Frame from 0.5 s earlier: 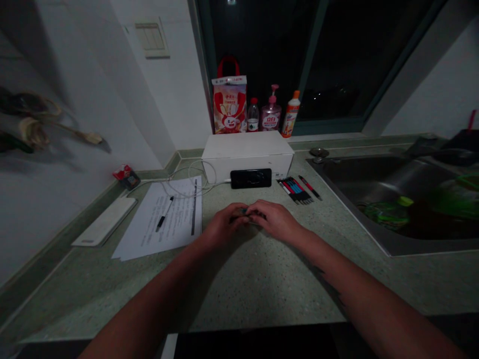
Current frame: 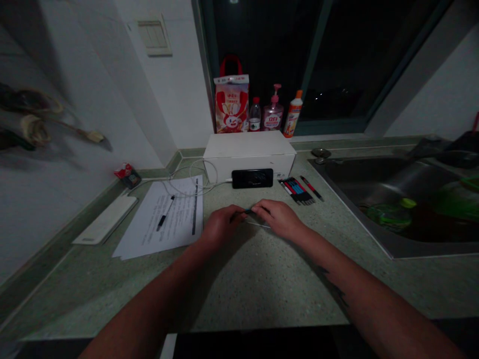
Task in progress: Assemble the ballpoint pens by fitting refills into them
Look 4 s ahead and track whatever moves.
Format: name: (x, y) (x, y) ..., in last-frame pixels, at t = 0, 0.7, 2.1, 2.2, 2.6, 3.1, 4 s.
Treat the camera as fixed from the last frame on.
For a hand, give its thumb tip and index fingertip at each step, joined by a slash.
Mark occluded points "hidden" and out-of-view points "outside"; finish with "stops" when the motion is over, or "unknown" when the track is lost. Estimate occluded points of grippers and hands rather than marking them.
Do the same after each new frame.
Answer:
black grip section of blue pen: (249, 211) (251, 209) (254, 230) (254, 230) (254, 231) (256, 212) (253, 209)
left hand: (242, 215)/(246, 215) (242, 213)/(244, 216) (226, 212)/(233, 215) (226, 214)/(234, 216) (227, 215)/(232, 214) (244, 215)/(243, 214) (243, 214)/(245, 212)
right hand: (253, 208)/(254, 215) (252, 212)/(250, 211) (251, 235)/(246, 231) (251, 235)/(246, 230) (252, 237)/(250, 234) (255, 217)/(254, 214) (252, 213)/(249, 209)

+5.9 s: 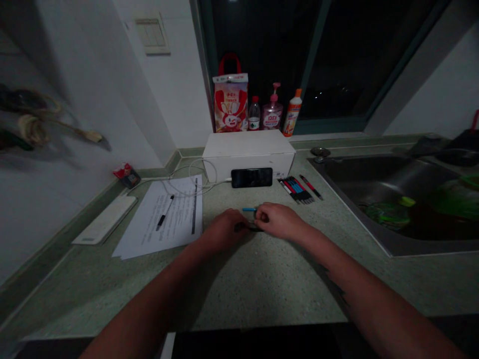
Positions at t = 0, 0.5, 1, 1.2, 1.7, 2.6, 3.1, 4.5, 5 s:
blue pen barrel: (249, 209) (249, 209) (249, 209) (249, 209) (249, 209) (251, 210) (249, 211) (265, 198) (269, 194)
black grip section of blue pen: (248, 226) (249, 238) stops
thin refill of blue pen: (253, 220) (251, 219) (249, 214) (249, 216) (248, 219) (254, 222) (254, 222) (251, 201) (261, 181)
left hand: (246, 230)/(251, 230) (234, 215)/(237, 218) (238, 214)/(244, 216) (240, 215)/(245, 216) (243, 223)/(251, 218) (236, 211)/(238, 214) (237, 208)/(237, 207) (235, 206)/(242, 205) (246, 217)/(246, 202)
right hand: (258, 221)/(259, 222) (263, 222)/(263, 226) (261, 217)/(259, 218) (260, 218)/(258, 219) (258, 223)/(256, 224) (258, 212)/(258, 213) (256, 213)/(254, 213) (267, 201)/(261, 198) (269, 198)/(263, 179)

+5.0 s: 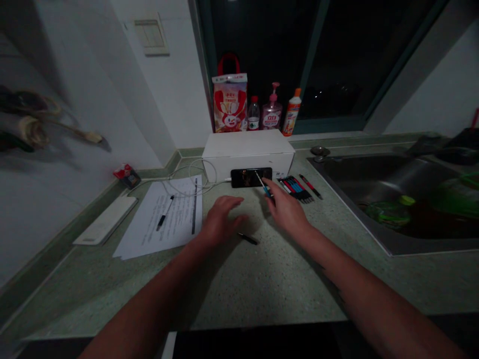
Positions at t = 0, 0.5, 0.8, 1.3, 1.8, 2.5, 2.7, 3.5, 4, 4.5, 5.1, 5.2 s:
blue pen barrel: (269, 193) (262, 198) (258, 201) (251, 206) (252, 209) (253, 213) stops
black grip section of blue pen: (249, 238) (237, 211) (230, 203) (233, 208) (235, 210) (236, 213) stops
thin refill of blue pen: (260, 181) (249, 193) (244, 201) (245, 206) hidden hidden hidden hidden hidden hidden hidden hidden
left hand: (246, 216)/(245, 201) (240, 213)/(244, 211) (233, 205)/(235, 201) (237, 209)/(241, 207) (240, 213)/(244, 211) (241, 215)/(244, 214) (241, 215)/(244, 213) (243, 217)/(247, 214) stops
right hand: (268, 198)/(263, 178) (271, 203)/(253, 193) (269, 209)/(250, 201) (265, 211)/(247, 205) (252, 213)/(246, 211) (250, 214)/(249, 215) (250, 215)/(247, 213) (250, 217)/(248, 212) (250, 218)/(248, 209) (250, 216)/(248, 218) (251, 216)/(249, 224) (250, 217)/(248, 218)

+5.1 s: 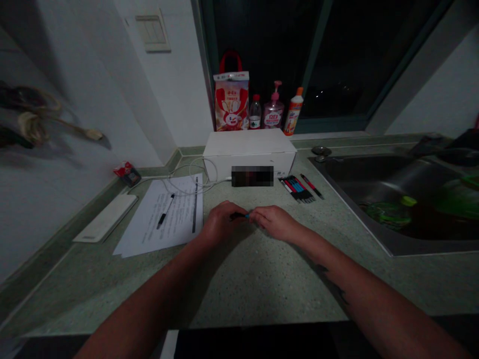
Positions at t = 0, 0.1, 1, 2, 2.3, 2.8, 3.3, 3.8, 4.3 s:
blue pen barrel: (251, 214) (253, 214) (255, 208) stops
black grip section of blue pen: (238, 215) (238, 215) (240, 207) (243, 206) stops
left hand: (243, 218)/(247, 216) (243, 218)/(247, 216) (240, 211)/(241, 206) (237, 207)/(236, 205) (236, 207)/(237, 207) (234, 204)/(235, 208) (236, 208)/(237, 214) (235, 210)/(237, 213) (236, 208)/(238, 209)
right hand: (253, 215)/(250, 224) (251, 217)/(249, 218) (253, 211)/(253, 214) (255, 208)/(254, 211) stops

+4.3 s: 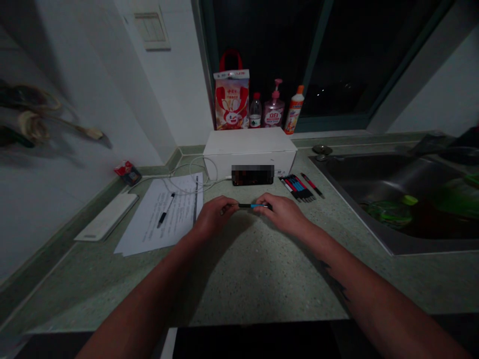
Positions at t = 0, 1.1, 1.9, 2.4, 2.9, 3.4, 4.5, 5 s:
blue pen barrel: (258, 205) (262, 201) (259, 194) (305, 174) (306, 178) (308, 184) stops
black grip section of blue pen: (244, 205) (256, 217) (254, 212) hidden hidden hidden hidden hidden
white pen barrel: (170, 201) (170, 201) (170, 201) (170, 201) (178, 199) (186, 197) (256, 207) (250, 211)
black grip section of white pen: (162, 218) (162, 218) (162, 218) (162, 218) hidden hidden (235, 211) (239, 211)
left hand: (236, 207)/(237, 207) (254, 226)/(253, 228) (252, 223)/(252, 224) (238, 206)/(238, 202) (178, 196)/(169, 195) (186, 209)/(184, 211) (241, 211)/(245, 212) (244, 213)/(246, 211)
right hand: (256, 208)/(255, 206) (261, 194)/(261, 183) (252, 205)/(248, 190) (306, 181)/(308, 180) (300, 179)/(300, 175) (268, 191)/(263, 189) (253, 211)/(251, 210) (250, 212)/(248, 216)

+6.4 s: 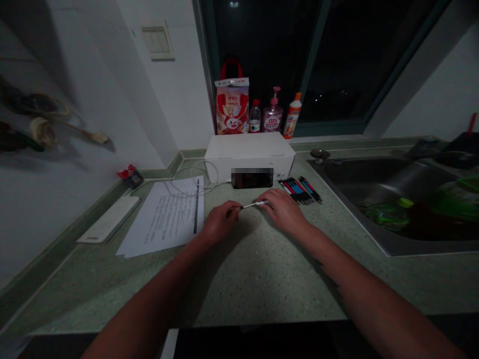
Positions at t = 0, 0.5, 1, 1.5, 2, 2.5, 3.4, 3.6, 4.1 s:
white pen barrel: (260, 203) (264, 198) (254, 205) (254, 208) (253, 207) (263, 192) (253, 207) stops
black grip section of white pen: (236, 209) (244, 226) (243, 229) (243, 229) (243, 229) (243, 229) (243, 223) (242, 220) (236, 215)
thin refill of white pen: (248, 206) (259, 226) (259, 228) (259, 228) (259, 228) (259, 228) (251, 221) (250, 219) (249, 214)
left hand: (238, 210)/(241, 212) (243, 229)/(248, 228) (248, 211)/(248, 213) (245, 209)/(246, 208) (242, 211)/(243, 211) (240, 216)/(243, 217) (246, 226)/(248, 227) (244, 222)/(248, 223) (239, 215)/(242, 215)
right hand: (260, 205)/(257, 205) (265, 199)/(257, 195) (252, 210)/(252, 202) (255, 210)/(251, 208) (257, 210)/(251, 208) (262, 199)/(258, 197) (252, 223)/(249, 223) (253, 220)/(249, 222) (258, 213)/(255, 216)

